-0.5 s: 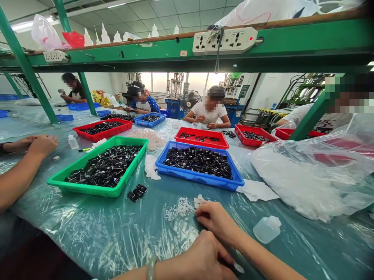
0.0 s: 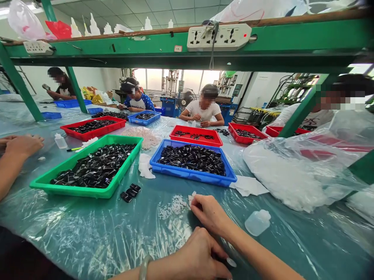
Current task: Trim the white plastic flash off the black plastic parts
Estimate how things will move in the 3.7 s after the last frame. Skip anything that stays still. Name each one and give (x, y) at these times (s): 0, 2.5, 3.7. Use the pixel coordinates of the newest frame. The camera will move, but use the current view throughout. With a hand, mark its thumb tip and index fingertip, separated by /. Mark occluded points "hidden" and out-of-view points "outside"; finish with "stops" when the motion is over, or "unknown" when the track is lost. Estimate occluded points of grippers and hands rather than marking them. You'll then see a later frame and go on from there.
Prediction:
left hand: (228, 278)/(221, 277) (234, 275)/(233, 278) (240, 277)/(232, 271)
right hand: (195, 207)/(194, 212) (240, 263)/(232, 260) (228, 272)/(228, 245)

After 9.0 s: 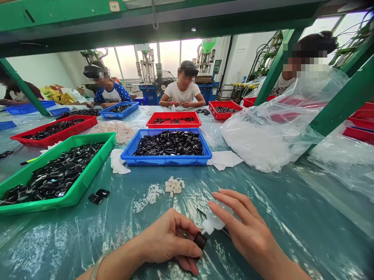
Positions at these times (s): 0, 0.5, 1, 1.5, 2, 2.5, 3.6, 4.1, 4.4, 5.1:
small translucent squeeze bottle: (216, 218) (215, 222) (217, 225) (217, 224) (216, 221) (226, 197) (229, 193) stops
black plastic part: (200, 240) (202, 244) (201, 244) (202, 243) (202, 245) (198, 231) (195, 230) (196, 228) (194, 230) (191, 229)
left hand: (204, 254)/(205, 248) (206, 259)/(202, 258) (205, 258)/(205, 255) (206, 258)/(206, 257) (207, 259)/(202, 259) (205, 245)/(203, 238) (198, 241)/(196, 236) (196, 240)/(195, 237) (196, 240)/(197, 240) (195, 240)/(200, 240)
right hand: (230, 213)/(211, 207) (227, 223)/(209, 211) (229, 222)/(210, 214) (230, 228)/(211, 214) (229, 218)/(211, 213) (225, 200)/(221, 187) (184, 182)/(185, 185) (193, 199)/(194, 204) (199, 225)/(196, 231) (193, 233)/(189, 225)

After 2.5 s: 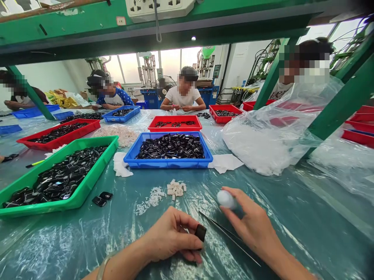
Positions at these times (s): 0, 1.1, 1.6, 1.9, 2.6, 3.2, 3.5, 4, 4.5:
black plastic part: (200, 233) (197, 232) (198, 231) (196, 232) (193, 232) (198, 231) (200, 229) (199, 231) (196, 232)
small white plastic insert: hidden hidden hidden hidden hidden hidden hidden (177, 196) (198, 228)
left hand: (207, 247)/(205, 240) (200, 243)/(198, 238) (198, 243)/(197, 239) (198, 242)/(199, 243) (197, 242)/(202, 242) (198, 246)/(197, 242) (197, 245)/(196, 244) (198, 244)/(197, 242) (199, 244)/(200, 244)
right hand: (226, 202)/(221, 189) (185, 185)/(187, 188) (195, 201)/(196, 206) (201, 228)/(198, 234) (195, 235)/(191, 228) (178, 196)/(173, 200) (168, 193)/(168, 197) (180, 195)/(179, 200) (199, 228)/(198, 235)

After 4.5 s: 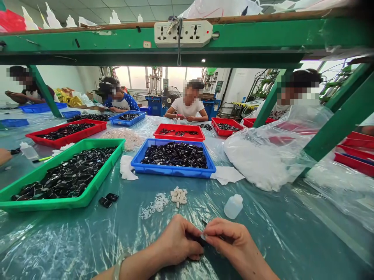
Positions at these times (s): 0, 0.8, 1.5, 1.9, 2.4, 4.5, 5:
black plastic part: (200, 240) (200, 241) (200, 240) (199, 239) (201, 232) hidden hidden
black plastic part: hidden hidden hidden hidden hidden (123, 188) (191, 220)
left hand: (203, 252)/(204, 253) (203, 252)/(206, 253) (203, 251)/(206, 252) (202, 249)/(204, 250) (205, 248)/(211, 239) (124, 193)/(128, 193) (195, 212)/(191, 212)
right hand: (205, 235)/(203, 242) (210, 239)/(205, 244) (212, 242)/(203, 239) (210, 240)/(200, 237) (200, 249)/(199, 215) unknown

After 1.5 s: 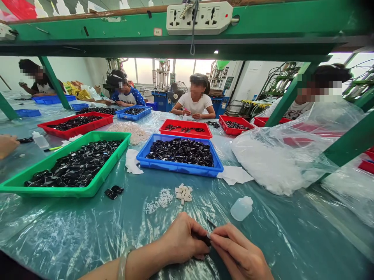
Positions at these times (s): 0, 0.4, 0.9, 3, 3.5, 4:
black plastic part: (205, 240) (205, 239) (207, 231) hidden hidden hidden
black plastic part: hidden hidden hidden (129, 181) (197, 218) (194, 221)
left hand: (208, 251)/(211, 252) (207, 249)/(209, 250) (212, 249)/(217, 240) (129, 186)/(133, 186) (202, 211)/(197, 210) (200, 211)/(194, 213)
right hand: (218, 243)/(209, 239) (216, 241)/(206, 237) (205, 248)/(205, 214) unknown

